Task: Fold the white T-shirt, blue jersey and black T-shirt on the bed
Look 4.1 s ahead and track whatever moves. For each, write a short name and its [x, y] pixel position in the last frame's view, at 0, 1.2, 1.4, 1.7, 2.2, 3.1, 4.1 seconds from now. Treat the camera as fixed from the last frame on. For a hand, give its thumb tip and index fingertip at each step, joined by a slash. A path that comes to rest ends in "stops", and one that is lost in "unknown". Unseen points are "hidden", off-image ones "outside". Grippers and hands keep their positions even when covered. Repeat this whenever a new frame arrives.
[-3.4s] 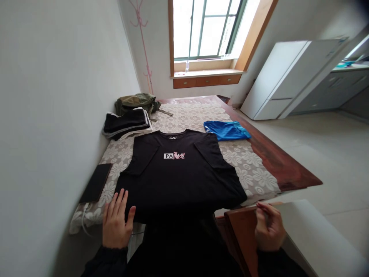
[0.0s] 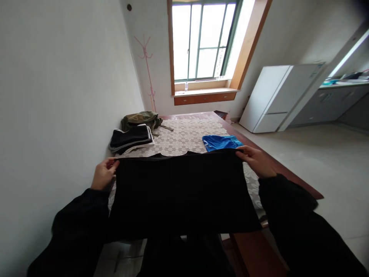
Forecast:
black T-shirt: [181, 192] [181, 186] [181, 186] [180, 186] [182, 184] [179, 182] [181, 185]
left hand: [124, 162]/[120, 162] [135, 154]/[133, 155] [136, 155]/[134, 155] [136, 155]/[134, 155] [133, 170]/[128, 163] [119, 215]/[115, 221] [120, 221]/[110, 229]
right hand: [228, 153]/[229, 153] [217, 150]/[218, 150] [218, 150]/[218, 150] [217, 152]/[217, 151] [222, 161]/[224, 154] [249, 212]/[249, 215] [247, 209]/[255, 213]

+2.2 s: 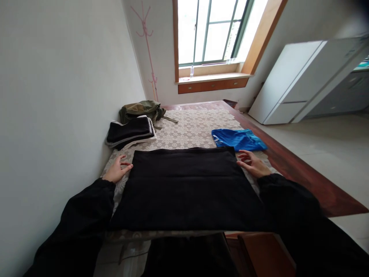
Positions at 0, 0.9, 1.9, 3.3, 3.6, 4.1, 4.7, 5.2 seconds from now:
black T-shirt: [187, 185] [185, 185] [187, 190] [186, 195] stops
left hand: [132, 170]/[126, 161] [114, 228]/[112, 231] [116, 234]/[106, 240] [152, 253]/[151, 224] [173, 255]/[175, 223] [184, 258]/[180, 221] [185, 239]/[186, 215] [177, 237]/[175, 214]
right hand: [237, 162]/[239, 152] [274, 230]/[272, 229] [270, 224]/[279, 227] outside/[185, 240] outside/[182, 241] outside/[190, 225] [190, 258]/[189, 215] [203, 245]/[203, 212]

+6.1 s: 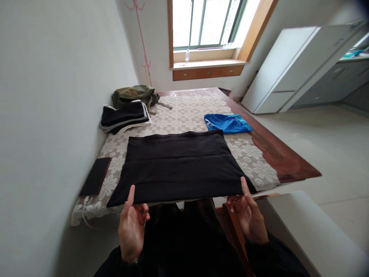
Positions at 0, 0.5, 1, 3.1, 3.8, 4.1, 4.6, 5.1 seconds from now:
left hand: [128, 199]/[133, 187] [121, 202]/[118, 191] [130, 201]/[130, 188] [170, 208]/[178, 194] [170, 212]/[178, 195] [161, 213]/[170, 195] [174, 195]/[178, 184] unknown
right hand: [246, 192]/[241, 179] [247, 192]/[250, 177] [240, 194]/[239, 179] [181, 221]/[183, 191] [186, 223]/[186, 192] [195, 220]/[195, 191] [181, 204]/[184, 181] [185, 203]/[188, 181]

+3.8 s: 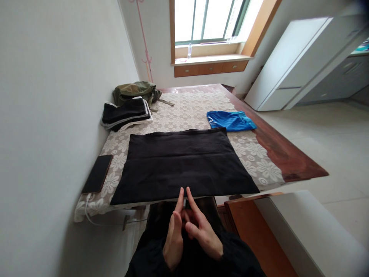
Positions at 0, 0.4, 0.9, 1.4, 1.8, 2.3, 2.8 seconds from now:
left hand: [173, 210]/[180, 193] [163, 211]/[172, 193] [176, 194]/[180, 182] unknown
right hand: [188, 222]/[188, 190] [198, 219]/[198, 190] [183, 203]/[187, 180] [187, 202]/[191, 179] [207, 196]/[209, 177] [185, 202]/[187, 179] [200, 195]/[204, 178]

